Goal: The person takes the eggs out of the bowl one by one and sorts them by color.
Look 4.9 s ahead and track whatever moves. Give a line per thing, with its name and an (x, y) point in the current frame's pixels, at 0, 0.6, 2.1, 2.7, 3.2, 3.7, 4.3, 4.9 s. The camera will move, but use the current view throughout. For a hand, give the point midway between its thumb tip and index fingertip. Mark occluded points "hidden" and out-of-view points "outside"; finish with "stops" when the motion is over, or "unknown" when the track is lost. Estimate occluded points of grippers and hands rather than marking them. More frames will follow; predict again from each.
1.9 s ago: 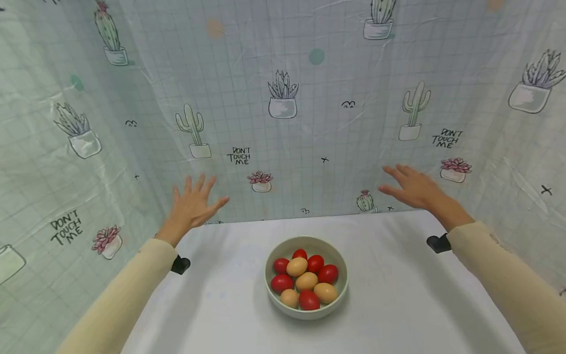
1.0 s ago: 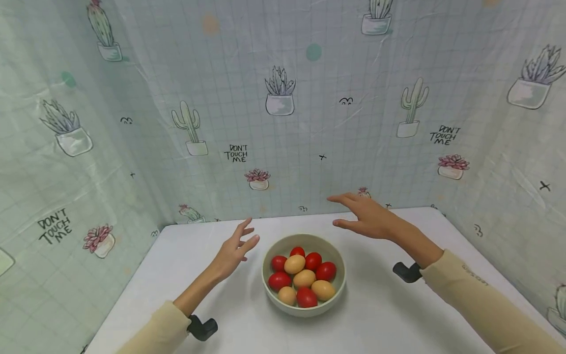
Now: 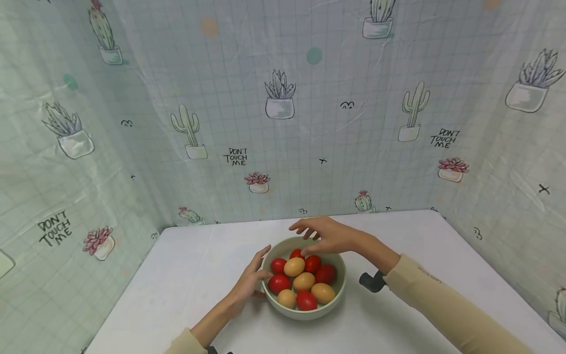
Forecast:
tan egg: (294, 266) (294, 267) (293, 258) (309, 233) (328, 224) (346, 224) (357, 233) (361, 239)
right hand: (293, 243) (286, 261) (288, 260) (303, 237) (321, 227) (339, 225) (352, 233) (356, 236)

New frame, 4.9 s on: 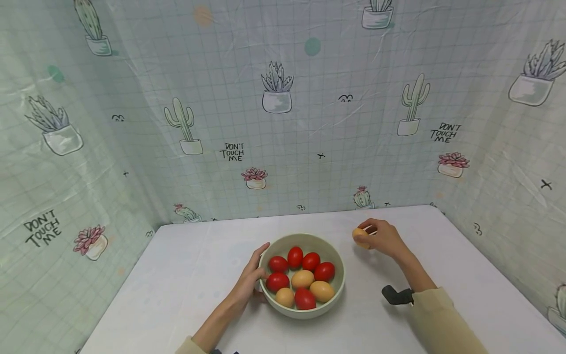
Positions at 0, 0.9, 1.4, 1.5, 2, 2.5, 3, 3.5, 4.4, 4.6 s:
tan egg: (361, 237) (359, 246) stops
right hand: (355, 234) (357, 242) (353, 243) (353, 243) (354, 244) (354, 244) (354, 243) (356, 237) (338, 223) (330, 225)

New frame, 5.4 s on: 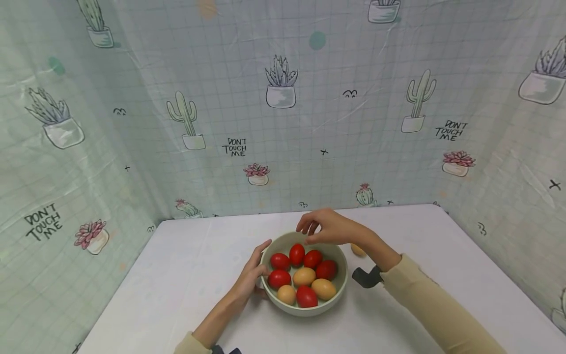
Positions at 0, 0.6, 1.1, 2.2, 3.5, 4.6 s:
tan egg: (304, 276) (304, 276) (304, 276) (303, 279) (303, 251) (331, 228)
right hand: (300, 239) (292, 259) (293, 269) (298, 282) (299, 254) (327, 230)

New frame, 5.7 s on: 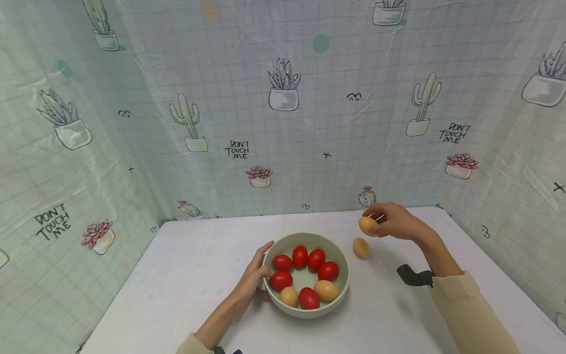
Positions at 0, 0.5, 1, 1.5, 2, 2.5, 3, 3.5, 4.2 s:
tan egg: (369, 225) (380, 231) (384, 237) (384, 243) stops
right hand: (364, 226) (376, 230) (381, 234) (382, 238) stops

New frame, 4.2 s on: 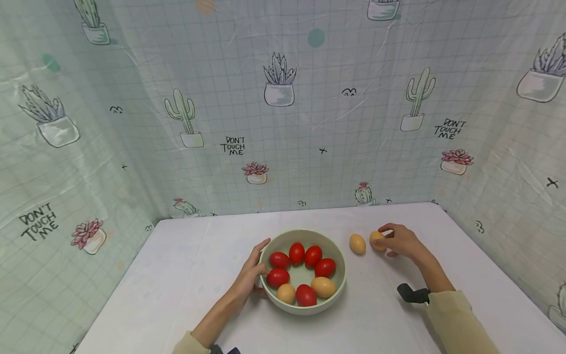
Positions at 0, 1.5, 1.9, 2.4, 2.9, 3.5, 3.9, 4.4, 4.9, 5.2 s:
right hand: (376, 238) (353, 218) (324, 221) (305, 240) (303, 268) (305, 278) (308, 284) (310, 289) (313, 293) (315, 292)

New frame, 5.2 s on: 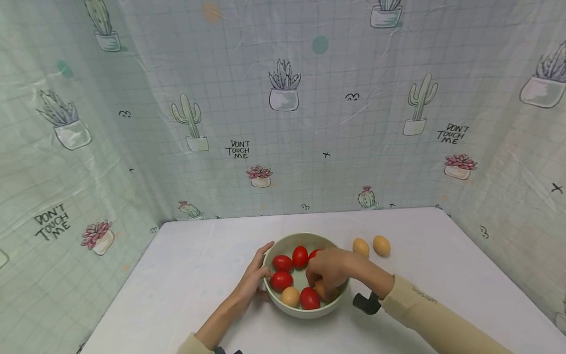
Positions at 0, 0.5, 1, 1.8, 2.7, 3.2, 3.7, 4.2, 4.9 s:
tan egg: (324, 289) (321, 282) (319, 270) (327, 247) (350, 236) (364, 234) (378, 231) (388, 233) (400, 234)
right hand: (318, 295) (315, 289) (314, 276) (322, 250) (345, 238) (359, 235) (372, 230) (381, 232) (393, 232)

